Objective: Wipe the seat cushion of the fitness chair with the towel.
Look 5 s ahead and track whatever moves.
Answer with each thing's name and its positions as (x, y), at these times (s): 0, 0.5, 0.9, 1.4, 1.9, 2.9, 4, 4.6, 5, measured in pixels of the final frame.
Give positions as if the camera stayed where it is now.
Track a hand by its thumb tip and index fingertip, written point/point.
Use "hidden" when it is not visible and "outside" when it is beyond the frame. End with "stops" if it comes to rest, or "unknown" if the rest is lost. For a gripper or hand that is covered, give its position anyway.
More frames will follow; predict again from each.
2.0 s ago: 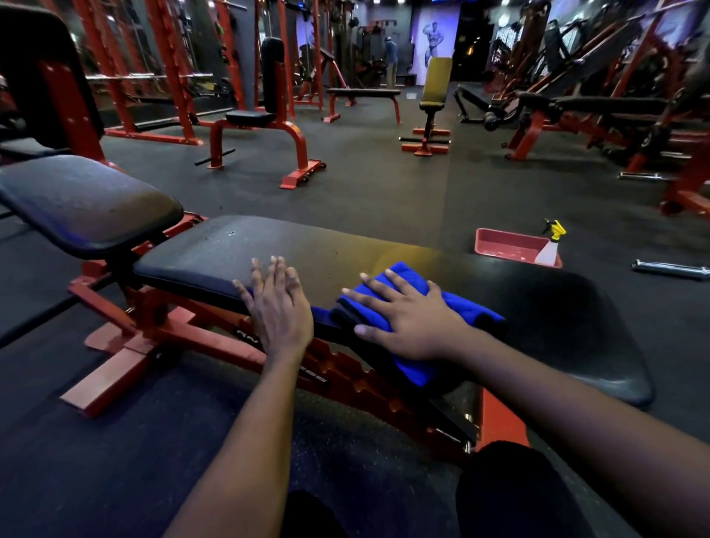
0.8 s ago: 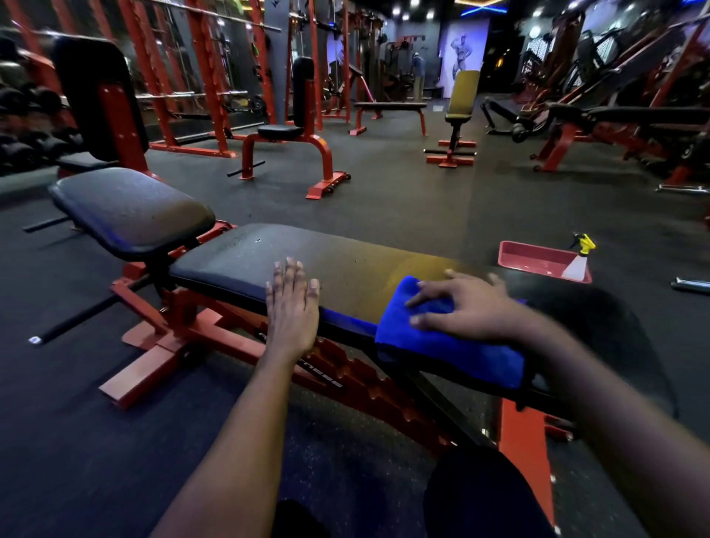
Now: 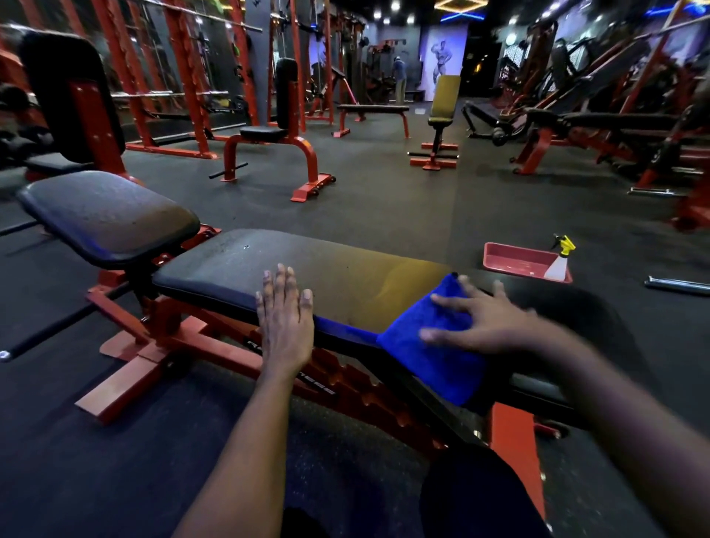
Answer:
blue towel with black trim: (446, 339) (439, 322) (428, 293) (415, 274) (402, 265) (371, 309) (470, 291) (514, 342) (544, 322)
left hand: (305, 291)/(287, 267) (307, 292)/(287, 269) (305, 293)/(291, 271) (296, 290)/(287, 268) (260, 272)/(252, 259) (264, 275)/(255, 263) (312, 281)/(309, 269) (330, 289)/(325, 283) (330, 287)/(328, 279)
right hand: (423, 331)/(427, 296) (396, 311)/(402, 283) (392, 286)/(391, 266) (390, 272)/(380, 253) (377, 259)/(367, 246) (328, 308)/(326, 278) (443, 272)/(442, 257) (467, 323)/(468, 299) (519, 296)/(520, 282)

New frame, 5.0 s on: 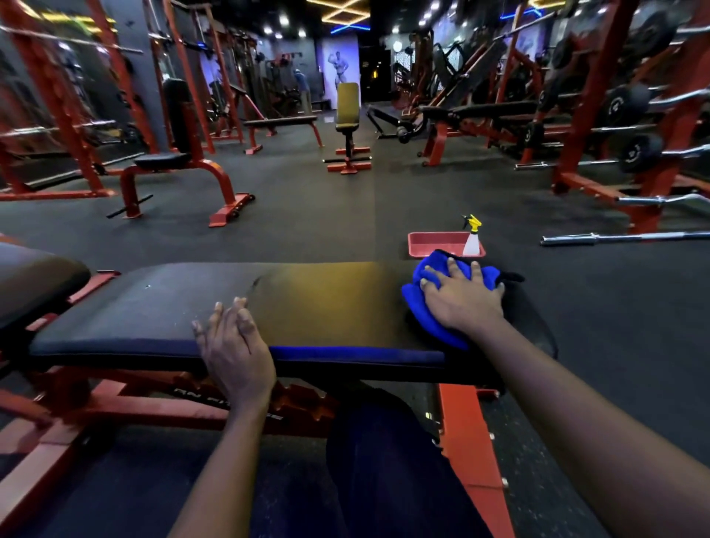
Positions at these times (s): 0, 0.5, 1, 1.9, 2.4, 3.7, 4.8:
blue towel with black trim: (453, 297) (353, 274) (240, 275) (220, 300) (206, 321) (181, 281) (188, 270)
left hand: (238, 312)/(239, 303) (174, 312)/(184, 300) (148, 320)/(154, 302) (82, 341)/(68, 330) (40, 349)/(30, 341) (68, 349)/(29, 349) (35, 332)/(16, 337)
right hand: (426, 279)/(427, 265) (325, 261)/(329, 250) (211, 264)/(217, 255) (185, 306)/(176, 288) (176, 338)/(154, 316) (147, 280)/(147, 269) (159, 273)/(151, 263)

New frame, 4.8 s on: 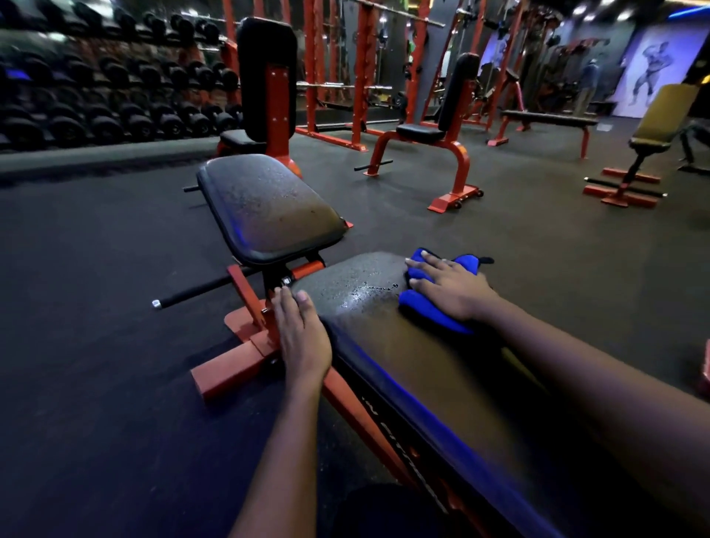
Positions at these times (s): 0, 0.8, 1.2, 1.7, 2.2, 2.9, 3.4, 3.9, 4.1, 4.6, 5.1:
blue towel with black trim: (442, 288) (416, 311) (356, 271) (373, 296) (376, 329) (319, 292) (328, 309) (379, 262) (382, 269) (374, 328) (378, 312)
left hand: (297, 294)/(281, 285) (294, 300)/(283, 289) (276, 294)/(293, 291) (409, 269)/(377, 266) (401, 336)/(376, 310) (334, 285)/(319, 268) (346, 300)/(329, 281) (406, 257)/(405, 241) (406, 267)/(407, 249) (395, 329)/(390, 297) (421, 306)/(404, 280)
right hand: (414, 280)/(408, 260) (389, 313)/(367, 283) (337, 265)/(320, 266) (459, 270)/(470, 286) (463, 273)/(467, 288) (463, 275)/(466, 287) (466, 275)/(471, 288) (471, 274)/(468, 287) (474, 276)/(469, 285) (472, 276)/(475, 287) (468, 275)/(471, 286)

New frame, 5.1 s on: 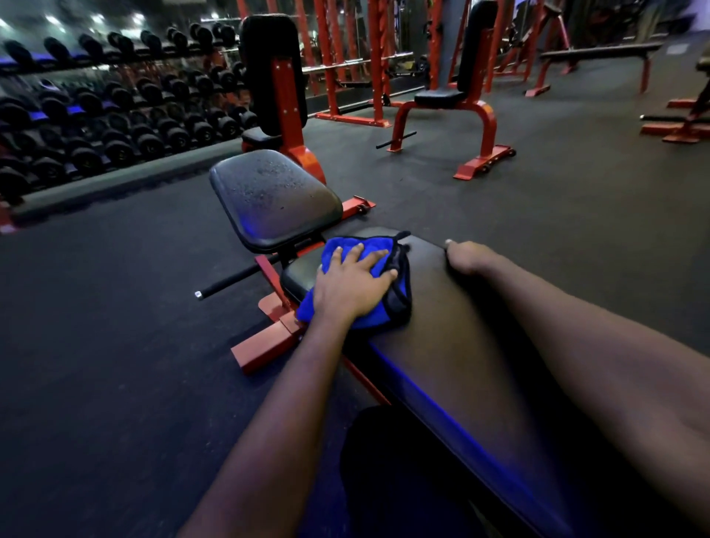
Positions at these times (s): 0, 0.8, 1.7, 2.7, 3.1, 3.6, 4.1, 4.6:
blue towel with black trim: (357, 281) (300, 278) (302, 296) (304, 265) (298, 267) (367, 232) (361, 236) (406, 241)
left hand: (394, 271)/(382, 250) (302, 275)/(296, 261) (310, 269)/(288, 275) (314, 250)/(321, 242) (296, 258)/(301, 243) (378, 224)/(379, 221) (371, 228)/(377, 220) (424, 232)/(428, 217)
right hand: (450, 239)/(460, 250) (448, 240)/(459, 251) (449, 241)/(458, 256) (450, 242)/(464, 257) (346, 283)/(380, 274) (314, 297)/(362, 272) (316, 293)/(364, 273) (393, 307)/(395, 336)

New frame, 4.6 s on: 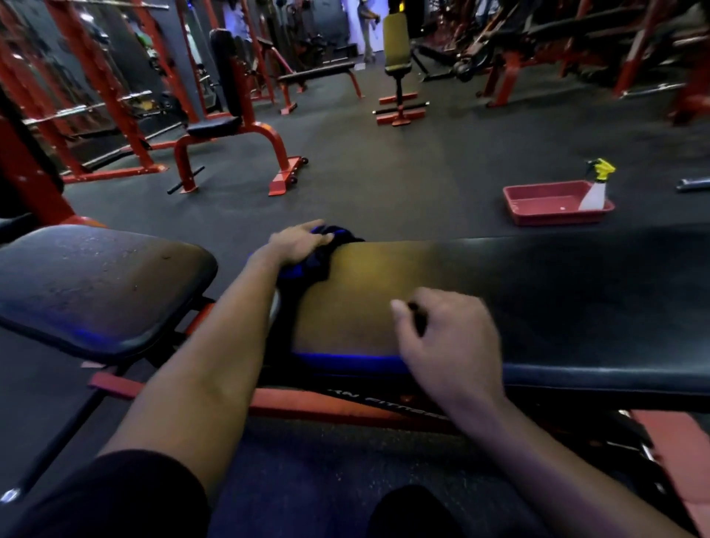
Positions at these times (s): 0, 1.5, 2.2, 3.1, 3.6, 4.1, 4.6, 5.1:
blue towel with black trim: (315, 253) (442, 246) (535, 241) (572, 235) outside outside outside outside
left hand: (332, 236)/(322, 222) (480, 233)/(466, 223) (582, 225)/(559, 222) (619, 218)/(599, 227) outside (637, 208)/(611, 209) (604, 221)/(576, 222) (620, 218)/(589, 220)
right hand: (401, 303)/(416, 330) (648, 312)/(639, 324) outside outside outside outside outside outside

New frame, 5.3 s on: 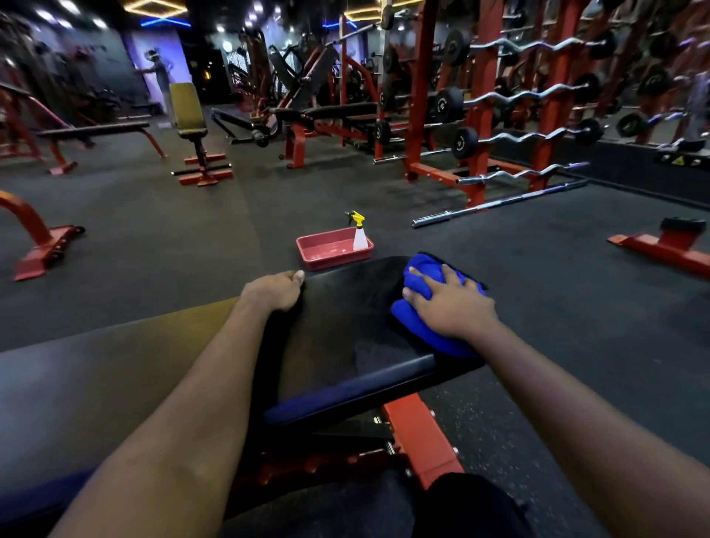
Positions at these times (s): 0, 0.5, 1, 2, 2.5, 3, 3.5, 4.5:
blue towel with black trim: (439, 304) (351, 332) (315, 297) (345, 388) (327, 381) (304, 326) (99, 437) outside
left hand: (299, 271)/(291, 274) (270, 282)/(264, 293) (210, 395)/(209, 384) (187, 415)/(193, 385) (117, 452)/(127, 419) outside outside outside
right hand: (406, 289)/(413, 266) (320, 339)/(314, 319) (281, 300)/(287, 284) (298, 403)/(312, 370) (287, 395)/(301, 366) (283, 318)/(286, 298) (17, 481)/(19, 433) outside

